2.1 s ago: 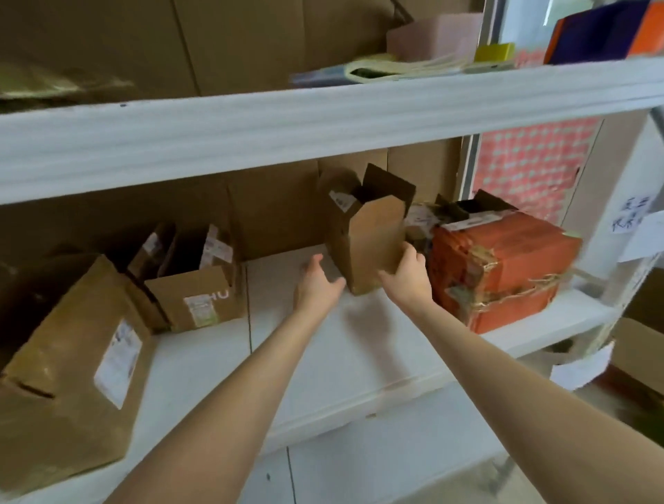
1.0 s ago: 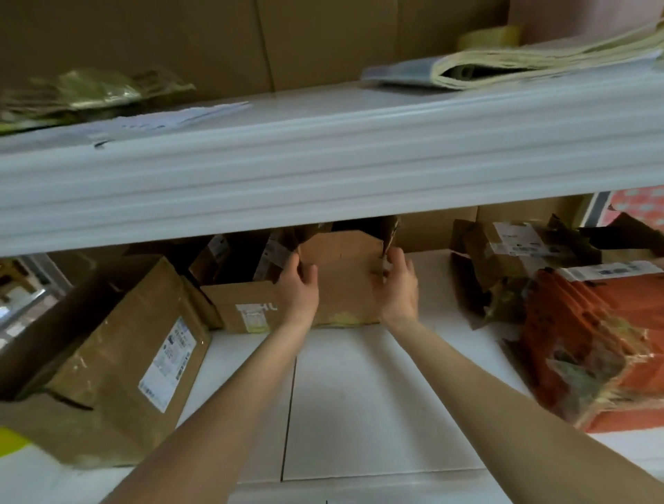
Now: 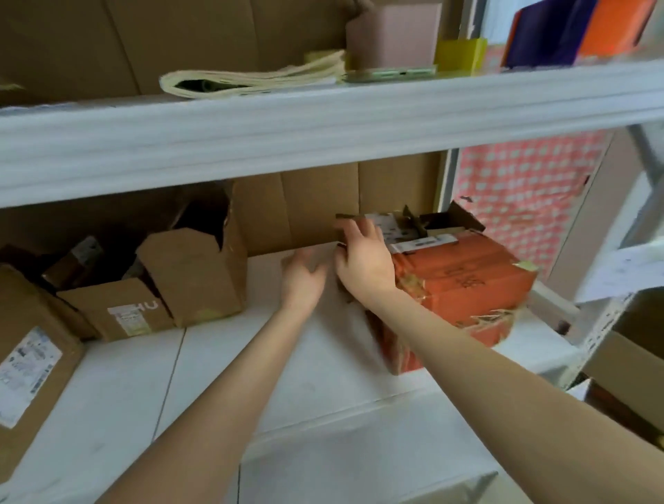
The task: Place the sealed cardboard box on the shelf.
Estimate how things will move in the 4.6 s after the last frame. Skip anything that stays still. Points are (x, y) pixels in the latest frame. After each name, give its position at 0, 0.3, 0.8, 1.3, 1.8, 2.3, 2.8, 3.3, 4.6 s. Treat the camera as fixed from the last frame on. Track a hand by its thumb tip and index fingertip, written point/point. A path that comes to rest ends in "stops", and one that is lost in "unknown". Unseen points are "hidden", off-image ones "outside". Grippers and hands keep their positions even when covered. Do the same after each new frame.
orange cardboard box: (451, 296) (450, 300) (447, 279) (398, 332) (397, 333) (357, 332) (153, 366) (81, 381) (136, 349)
worn brown box with white tape and labels: (382, 227) (382, 227) (382, 227) (382, 227) (382, 227) (382, 227) (382, 227) (382, 227) (385, 257)
left hand: (323, 260)/(315, 252) (395, 258)/(376, 272) (400, 309)/(398, 302) (321, 372)/(335, 363) (333, 313)/(315, 307) (317, 382)/(302, 368) (88, 415)/(71, 405) (55, 460)/(12, 432) (382, 247)/(359, 262)
right hand: (343, 248)/(337, 221) (481, 239)/(486, 217) (494, 281)/(498, 271) (475, 327)/(458, 321) (445, 287)/(440, 303) (391, 332)/(393, 314) (213, 370)/(226, 334) (150, 391)/(174, 353) (410, 252)/(427, 249)

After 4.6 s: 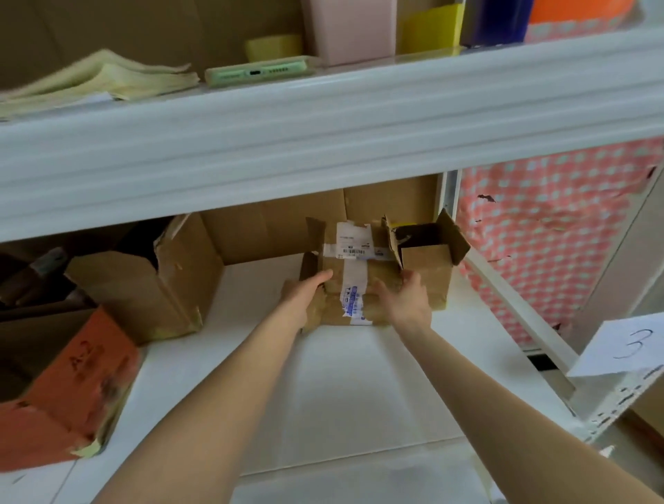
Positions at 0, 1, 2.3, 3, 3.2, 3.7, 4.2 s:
worn brown box with white tape and labels: (351, 279) (293, 271) (224, 264) stops
small open brown cardboard box: (426, 262) (426, 262) (424, 264) (394, 279) (350, 295) (222, 350) (178, 366)
left hand: (338, 271)/(320, 283) (265, 299)/(245, 273) (403, 281)/(371, 254) (359, 279)/(365, 286) (317, 304)/(324, 306) (136, 367)/(149, 347) (98, 414)/(88, 377)
right hand: (373, 277)/(400, 272) (286, 297)/(317, 278) (430, 281)/(454, 281) (427, 283)/(430, 282) (383, 296)/(384, 298) (231, 350)/(229, 365) (173, 368)/(180, 375)

